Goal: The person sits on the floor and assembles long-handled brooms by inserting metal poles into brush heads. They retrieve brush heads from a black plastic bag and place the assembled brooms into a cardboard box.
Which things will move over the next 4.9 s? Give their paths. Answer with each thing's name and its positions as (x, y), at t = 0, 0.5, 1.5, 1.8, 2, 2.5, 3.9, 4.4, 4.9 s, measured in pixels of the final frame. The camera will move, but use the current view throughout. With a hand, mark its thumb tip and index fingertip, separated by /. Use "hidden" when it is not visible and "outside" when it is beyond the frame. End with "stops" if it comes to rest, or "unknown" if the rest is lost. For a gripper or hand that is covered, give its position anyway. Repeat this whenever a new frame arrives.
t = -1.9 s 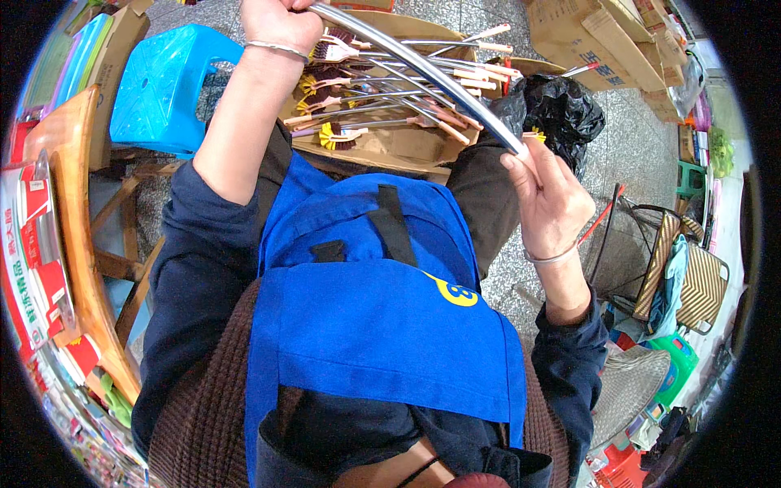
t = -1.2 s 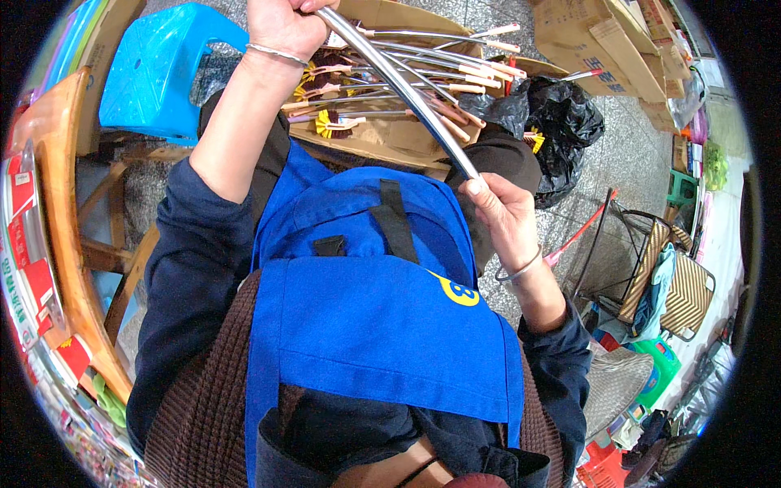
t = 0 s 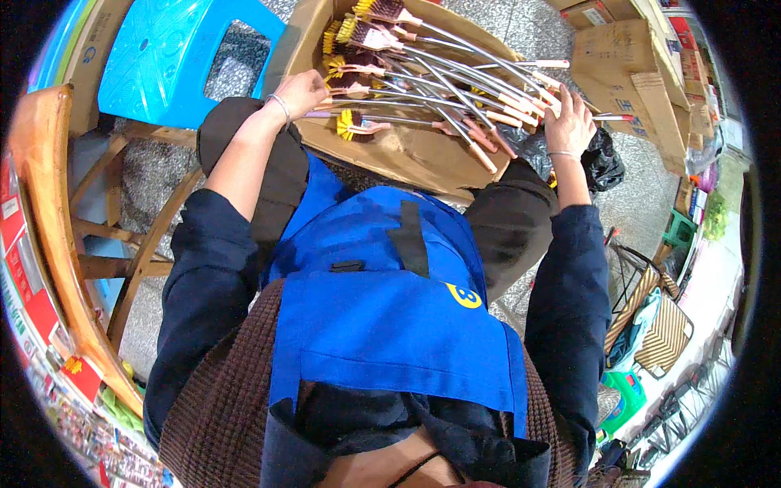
yellow and maroon brush head: (358, 124) (365, 130) (375, 139) (373, 140) (387, 131) (396, 203) (537, 160) (532, 154) (522, 139)
left hand: (325, 91)/(318, 85) (362, 123)/(357, 108) (361, 132)/(361, 132) (380, 135)/(374, 133) (385, 125)/(379, 122) (399, 193)/(404, 180) (350, 122)/(351, 111) (347, 136)/(347, 128) (350, 125)/(348, 125)
right hand: (550, 111)/(560, 92) (552, 196)/(561, 188) (556, 197)/(555, 192) (549, 187)/(548, 184) (496, 168)/(509, 149) (392, 214)/(394, 173) (565, 150)/(548, 141) (557, 142)/(539, 137) (543, 131)/(534, 119)

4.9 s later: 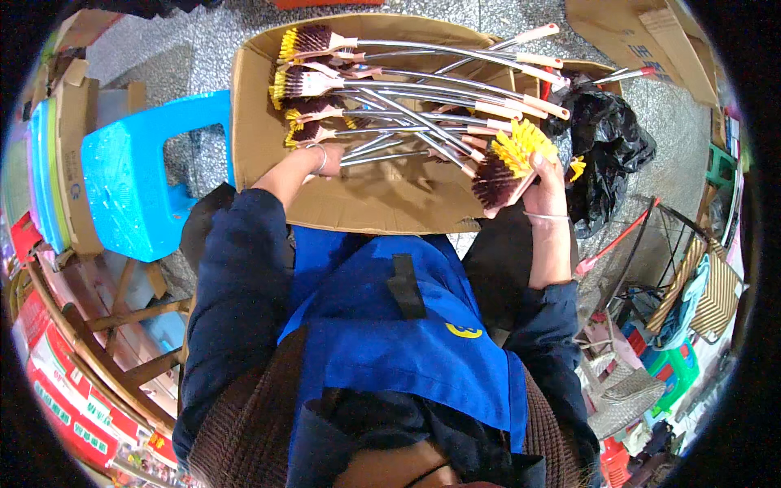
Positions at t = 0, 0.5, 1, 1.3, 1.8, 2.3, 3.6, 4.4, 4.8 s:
yellow and maroon brush head: (510, 166) (516, 154) (516, 154) (550, 155) (577, 202) (316, 140) (235, 86) (215, 90) (244, 82)
small bunch of long-handled brooms: (372, 149) (356, 218) (311, 238) (399, 160) (397, 177) stops
large bunch of long-handled brooms: (403, 100) (403, 100) (403, 100) (403, 100) (403, 100) (403, 100) (395, 129) (398, 128) (414, 118)
left hand: (334, 173)/(333, 171) (346, 244)/(351, 251) (321, 256)/(333, 265) (429, 155)/(436, 151) (448, 234)/(449, 188) (304, 154)/(320, 132) (230, 89)/(239, 78) (200, 88)/(210, 78) (234, 85)/(244, 75)
right hand: (535, 152)/(524, 128) (542, 139)/(534, 116) (546, 137)/(537, 112) (591, 157)/(579, 128) (604, 214)/(592, 168) (478, 99)/(486, 77) (521, 164)/(536, 168) (467, 192)/(476, 180) (447, 230)/(445, 205)

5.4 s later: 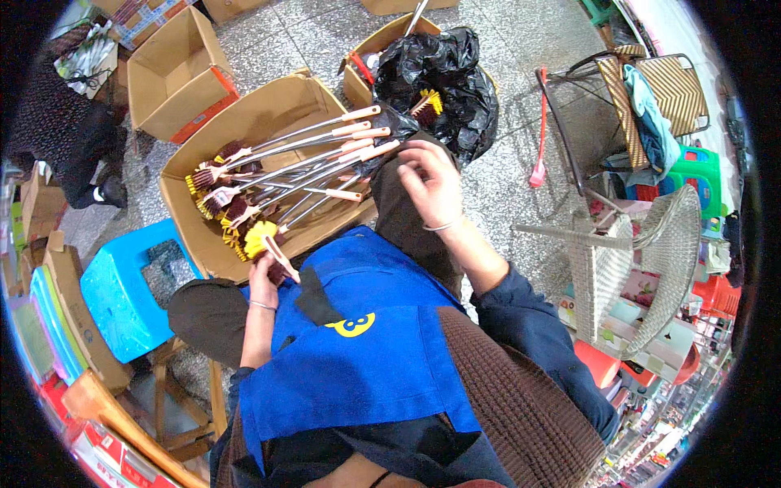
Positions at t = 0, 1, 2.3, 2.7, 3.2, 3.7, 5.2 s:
yellow and maroon brush head: (269, 250) (253, 269) (256, 268) (248, 264) (251, 260) (254, 263) (258, 272)
black plastic bag: (437, 91) (434, 97) (472, 192) (478, 209) (491, 205) (498, 200) (498, 200)
yellow and maroon brush head: (426, 106) (426, 106) (426, 106) (426, 106) (426, 106) (484, 196) (478, 192)
small cardboard box of odds and ends: (397, 67) (408, 70) (460, 142) (479, 147) stops
left hand: (268, 254)/(272, 248) (253, 272)/(259, 272) (253, 270)/(258, 273) (246, 268)/(252, 268) (250, 264)/(256, 262) (252, 267)/(258, 266) (256, 281)/(260, 278)
right hand: (403, 171)/(403, 158) (458, 150)/(471, 158) (463, 254)/(466, 257) (478, 264)/(482, 260) (508, 260)/(515, 260) (476, 204)/(478, 202) (466, 168)/(456, 161)

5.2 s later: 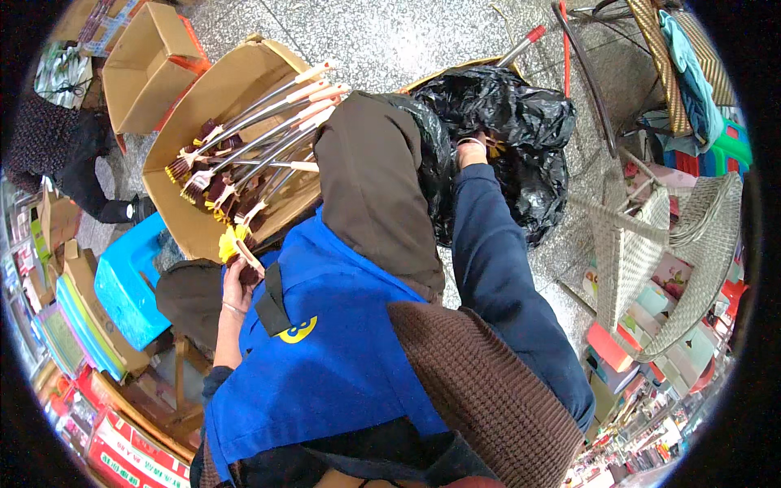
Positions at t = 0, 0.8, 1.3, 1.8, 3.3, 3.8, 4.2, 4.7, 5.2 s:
yellow and maroon brush head: (242, 251) (215, 211) (195, 258) (213, 234) (189, 234) (193, 234) (194, 237) (189, 240) (191, 253)
black plastic bag: (494, 146) (494, 146) (494, 146) (494, 146) (490, 153) (559, 185) (522, 267) (463, 266) (496, 263)
yellow and maroon brush head: (488, 146) (545, 218) (273, 175) (291, 181) (224, 209) (224, 209) (226, 210) (217, 213) (223, 225)
metal pole with pink grip: hidden hidden hidden hidden hidden (439, 140) (439, 140) (439, 140) (444, 122)
left hand: (239, 260)/(244, 257) (203, 221)/(216, 200) (185, 242)/(242, 174) (205, 216)/(244, 179) (169, 251)/(182, 218) (170, 249)/(183, 216) (171, 250)/(185, 217) (166, 252)/(180, 221) (170, 266)/(182, 236)
right hand: (473, 117)/(462, 109) (529, 198)/(515, 167) (285, 205)/(279, 192) (275, 235)/(309, 220) (429, 166)/(437, 154) (599, 234)/(586, 217) (496, 300)/(501, 304) (442, 267)/(444, 267) (421, 157)/(430, 155)

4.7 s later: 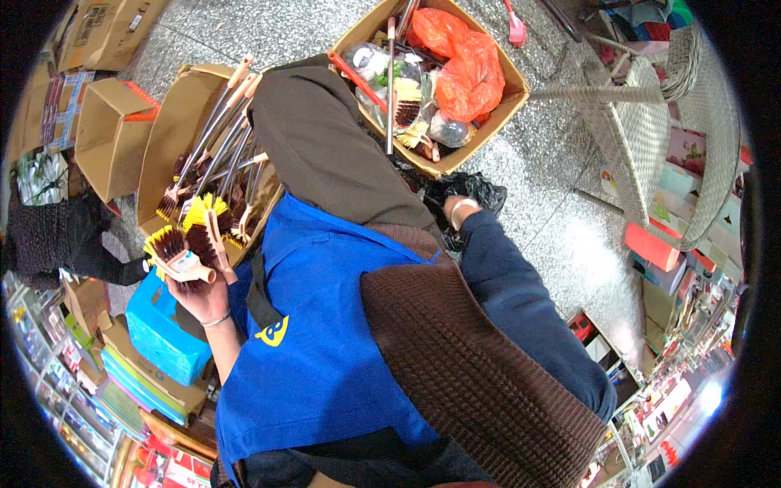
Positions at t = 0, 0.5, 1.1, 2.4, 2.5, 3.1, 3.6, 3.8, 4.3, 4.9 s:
yellow and maroon brush head: (179, 257) (186, 268) (178, 275) (172, 296) (171, 303) (132, 338) (165, 342) (162, 345) (156, 372) (156, 372)
black plastic bag: (466, 201) (498, 187) hidden hidden hidden hidden hidden hidden hidden hidden
yellow and maroon brush head: (210, 231) (214, 240) (205, 228) (226, 219) (222, 217) (250, 172) (250, 212) (247, 202) (197, 234) (206, 239)
metal pole with pink grip: (390, 85) (391, 68) (470, 4) (207, 158) (205, 157) (209, 138) (195, 163) (189, 157) (152, 186) (153, 167)
left hand: (167, 277)/(172, 247) (174, 289)/(178, 258) (178, 285)/(183, 253) (193, 266)/(202, 240) (194, 273)/(203, 244) (149, 326)/(143, 323) (175, 336)/(162, 352) (175, 333)/(159, 351) (214, 275)/(188, 236) (205, 244)/(193, 230)
right hand: (445, 209)/(448, 209) (383, 109)/(393, 105) (446, 40)/(433, 47) (224, 173)/(231, 179) (223, 165)/(227, 174) (230, 146)/(230, 171) (229, 191)/(232, 187) (222, 189)/(225, 181) (181, 224)/(178, 200) (175, 195)/(178, 193)

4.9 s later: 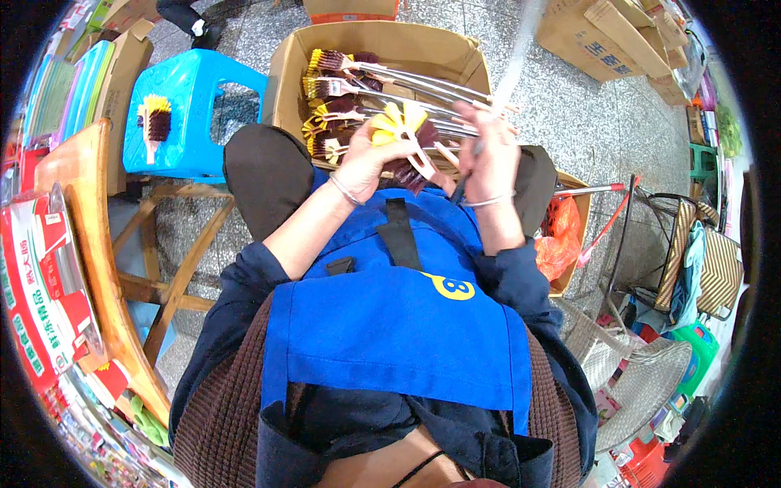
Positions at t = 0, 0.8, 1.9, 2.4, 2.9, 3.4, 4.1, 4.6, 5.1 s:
yellow and maroon brush head: (405, 140) (349, 123) (344, 123) (344, 124) (350, 128) (384, 150) (369, 118) (391, 107) (399, 77)
metal pole with pink grip: (503, 91) (544, 199) (541, 207) (546, 202) (497, 199) (524, 188) (472, 181) (433, 135) (448, 95)
left hand: (408, 143)/(399, 119) (321, 111)/(338, 99) (320, 111)/(340, 101) (329, 118)/(337, 104) (344, 129)/(343, 109) (361, 146)/(386, 124) (341, 109)/(369, 90) (381, 103)/(387, 83) (421, 127)/(451, 112)
right hand: (485, 117)/(468, 110) (514, 181)/(496, 167) (493, 185)/(481, 171) (501, 176)/(487, 166) (483, 171)/(468, 169) (485, 153)/(470, 143) (450, 183)/(459, 158) (423, 162)/(428, 138) (425, 113)/(431, 96)

